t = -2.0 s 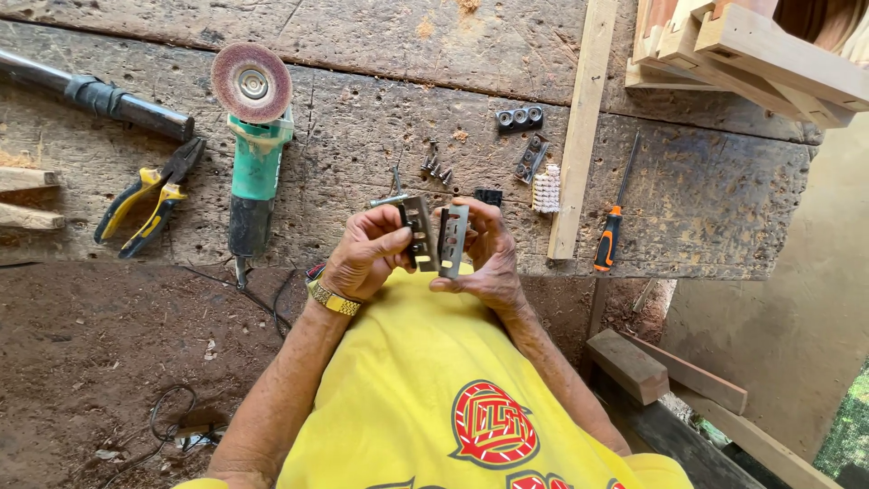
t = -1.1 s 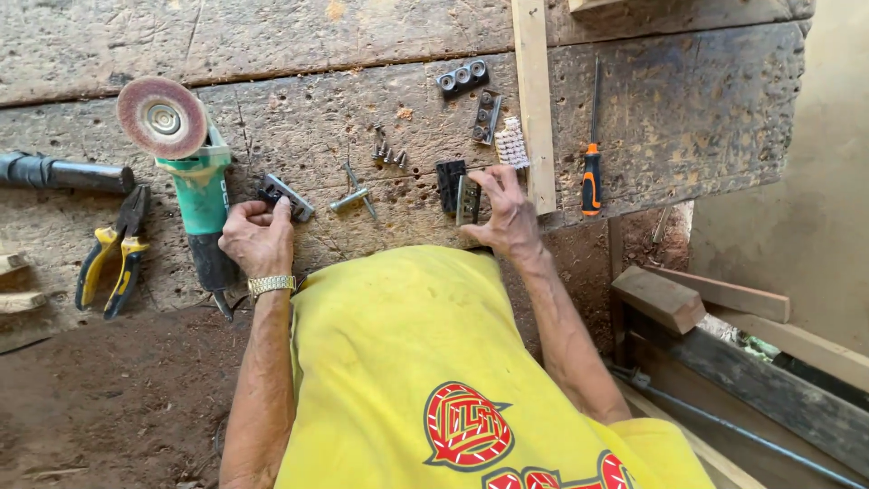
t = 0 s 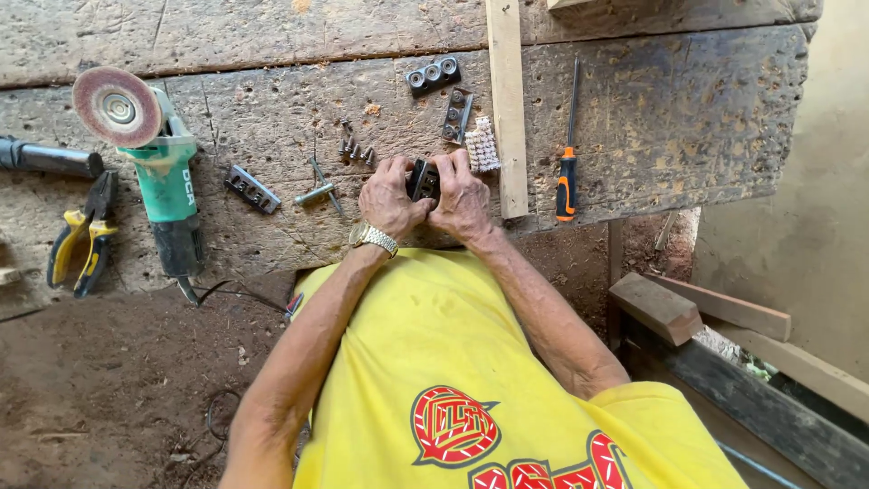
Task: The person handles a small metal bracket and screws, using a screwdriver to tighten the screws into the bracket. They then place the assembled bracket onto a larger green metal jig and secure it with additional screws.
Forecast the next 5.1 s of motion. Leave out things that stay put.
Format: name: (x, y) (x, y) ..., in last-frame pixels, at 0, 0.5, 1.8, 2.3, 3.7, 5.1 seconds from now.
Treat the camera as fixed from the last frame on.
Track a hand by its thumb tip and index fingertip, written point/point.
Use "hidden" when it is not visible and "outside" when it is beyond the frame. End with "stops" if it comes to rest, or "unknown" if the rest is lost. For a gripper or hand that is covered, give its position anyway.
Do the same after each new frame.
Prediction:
slotted metal bracket plate: (428, 181) (425, 184) (410, 196) (414, 195) (419, 193) (421, 200)
orange and black screwdriver: (569, 152) (569, 152) (437, 273) (437, 246) (407, 233) (443, 275)
left hand: (426, 200)/(410, 168) (428, 212)/(416, 168) (414, 204)/(408, 203) (418, 203)/(410, 199) (417, 200)/(415, 198) (419, 208)/(411, 209)
right hand: (433, 200)/(430, 160) (556, 183)/(593, 171) (460, 307)/(457, 277) (470, 275)/(461, 251) (436, 267)/(419, 237) (464, 305)/(464, 291)

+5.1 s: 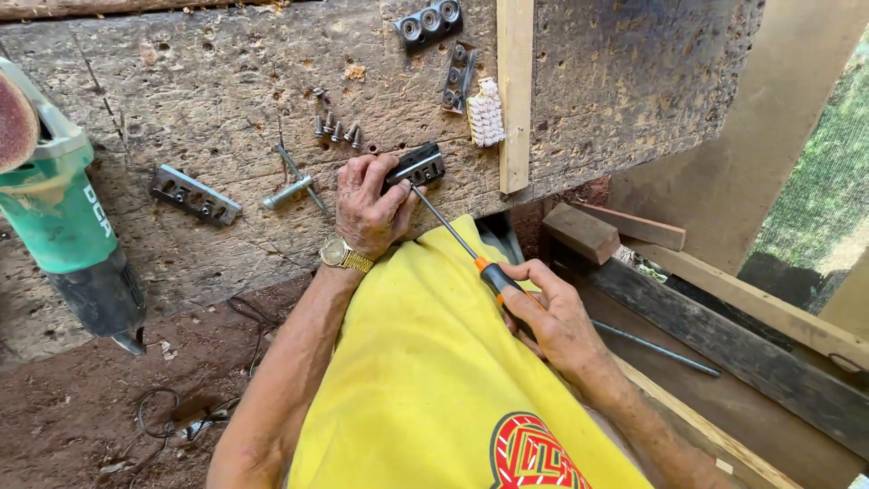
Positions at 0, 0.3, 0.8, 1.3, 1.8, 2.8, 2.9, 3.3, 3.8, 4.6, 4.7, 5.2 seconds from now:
slotted metal bracket plate: (420, 171) (420, 170) (413, 165) (409, 168) (423, 168) (425, 162) (423, 165) (428, 160) stops
orange and black screwdriver: (482, 264) (478, 239) (466, 230) (480, 222) (477, 156) (446, 141) (444, 142) (446, 140) (446, 137) (439, 129) stops
black plastic jig block: (414, 158) (417, 153) (412, 149) (405, 151) (417, 154) (418, 148) (417, 149) (421, 145) stops
left hand: (419, 182)/(407, 185) (411, 185)/(406, 183) (405, 184)/(401, 180) (404, 184)/(396, 184) (417, 190)/(408, 179) (420, 181)/(415, 171) (408, 186)/(418, 172) (404, 176)/(421, 160) (403, 177)/(417, 154) (435, 163)/(417, 146) (437, 162)/(419, 141) (438, 162)/(423, 150)
right hand: (506, 293)/(496, 276) (509, 255)/(501, 247) (487, 271)/(480, 241) (508, 248)/(493, 235) (463, 162)/(466, 138) (437, 148)/(434, 136) (436, 153)/(433, 139) (439, 149)/(436, 134) (437, 149)/(436, 133) (431, 142)/(440, 132) (432, 142)/(443, 132) (430, 150)/(445, 135)

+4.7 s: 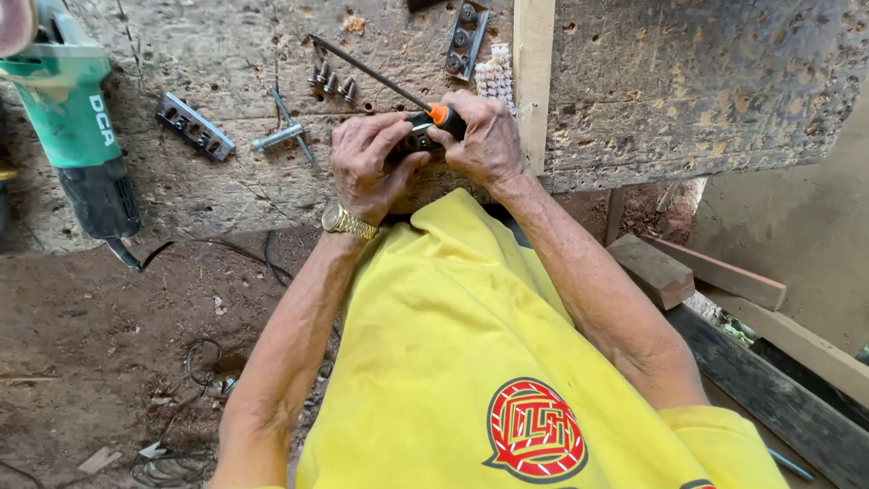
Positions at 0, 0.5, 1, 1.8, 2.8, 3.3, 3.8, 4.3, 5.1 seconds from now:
orange and black screwdriver: (439, 114) (438, 115) (439, 112) (444, 112) (445, 119) (495, 236) (496, 236) (494, 227) (434, 187)
left hand: (429, 150)/(411, 126) (429, 150)/(410, 134) (437, 146)/(411, 131) (427, 151)/(415, 150) (427, 151)/(422, 146) stops
right hand: (430, 129)/(440, 119) (429, 137)/(446, 123) (435, 133)/(446, 123) (432, 130)/(442, 122) (430, 131)/(436, 115) (505, 278)/(508, 246) (509, 273)/(506, 243) (512, 267)/(507, 237) (479, 218)/(445, 198)

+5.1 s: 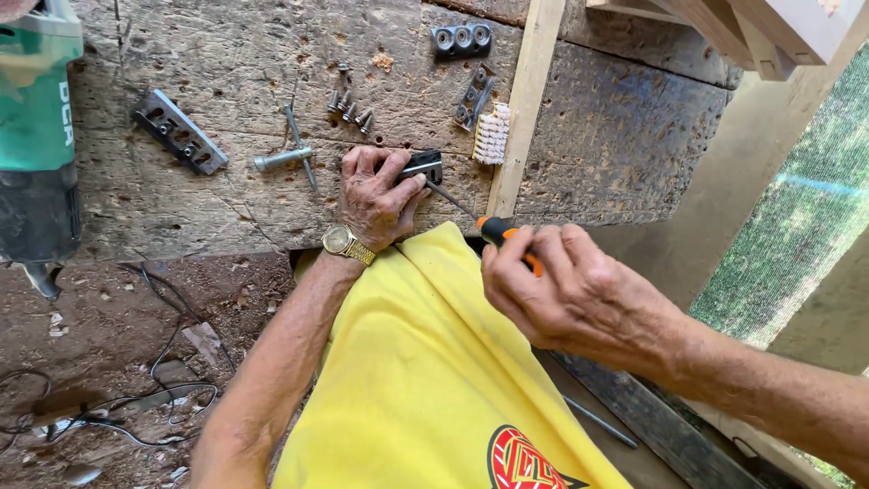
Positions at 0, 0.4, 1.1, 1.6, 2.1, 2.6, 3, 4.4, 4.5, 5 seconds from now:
orange and black screwdriver: (485, 224) (486, 218) (495, 214) (486, 213) (493, 233) (487, 231) (516, 248) (494, 250) (491, 240) (480, 205)
black plastic jig block: (422, 159) (423, 157) (428, 151) (426, 146) (429, 140) (427, 143) (417, 155) (426, 159) (427, 157) (427, 152)
left hand: (424, 188)/(421, 178) (423, 188)/(421, 179) (425, 183)/(421, 177) (427, 177)/(422, 175) (422, 180)/(426, 173) (422, 180)/(421, 176) (419, 187)/(413, 181) (420, 185)/(405, 194) (421, 183)/(407, 192) (416, 189)/(408, 186)
right hand: (525, 255)/(498, 234) (536, 236)/(498, 203) (523, 251)/(507, 225) (523, 258)/(501, 243) (542, 294)/(507, 252) (524, 298)/(503, 256) (535, 297)/(520, 264) (509, 289)/(491, 271) (515, 276)/(495, 261) (517, 248)/(499, 225)

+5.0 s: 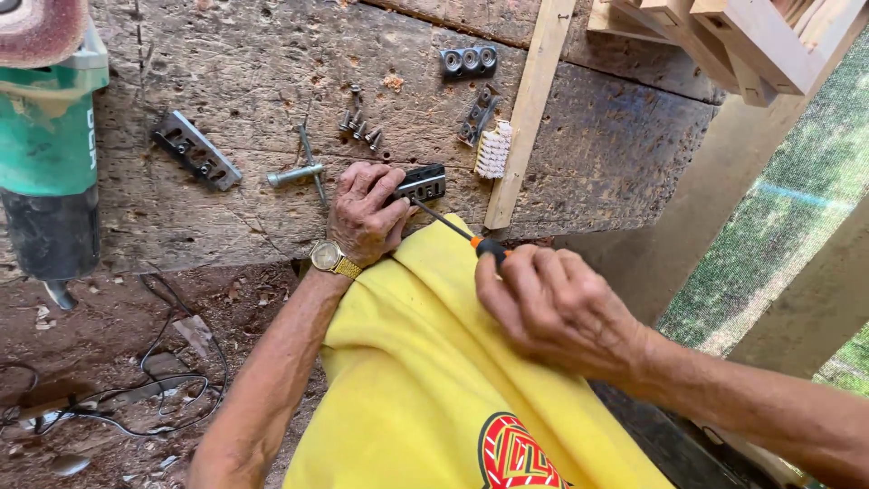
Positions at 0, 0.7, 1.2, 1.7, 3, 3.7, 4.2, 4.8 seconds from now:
slotted metal bracket plate: (196, 151) (196, 151) (196, 151) (196, 151) (154, 191) (385, 213) (492, 271) (520, 273)
slotted metal bracket plate: (421, 189) (424, 179) (419, 174) (417, 179) (385, 202) (399, 209) (510, 256) (496, 253)
orange and black screwdriver: (477, 242) (475, 241) (469, 230) (571, 222) (592, 167) stops
black plastic jig block: (421, 174) (419, 155) (413, 132) (431, 154) (404, 203) (426, 198) stops
left hand: (410, 206)/(402, 204) (409, 195)/(405, 194) (405, 184)/(401, 185) (405, 193)/(395, 195) (184, 203)/(125, 140) (395, 235)/(361, 174) (495, 327)/(466, 217) (527, 321)/(510, 249)
right hand: (509, 274)/(493, 253) (520, 286)/(487, 250) (497, 294)/(483, 249) (582, 272)/(586, 250) (364, 228)/(414, 188) (391, 243)/(403, 179) (525, 315)/(496, 203) (486, 326)/(487, 210)

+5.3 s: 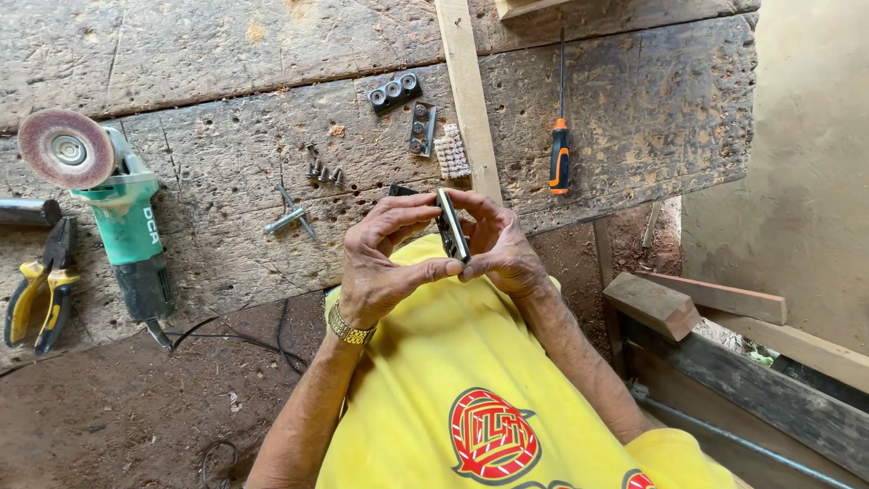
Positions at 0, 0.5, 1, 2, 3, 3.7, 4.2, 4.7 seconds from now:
slotted metal bracket plate: (448, 227) (429, 224) (442, 231) (466, 250) (455, 238) (456, 238) (420, 214) (416, 221)
left hand: (462, 266)/(438, 211) (434, 257)/(421, 193) (450, 270)/(432, 199) (451, 246)/(449, 218) (449, 227)/(424, 208) (448, 229)/(426, 211) (413, 209)/(389, 197) (420, 209)/(391, 220)
right hand: (456, 283)/(448, 191) (454, 276)/(449, 189) (447, 285)/(444, 185) (470, 307)/(453, 200) (454, 286)/(450, 194) (460, 283)/(448, 196) (453, 240)/(453, 217) (451, 216)/(445, 214)

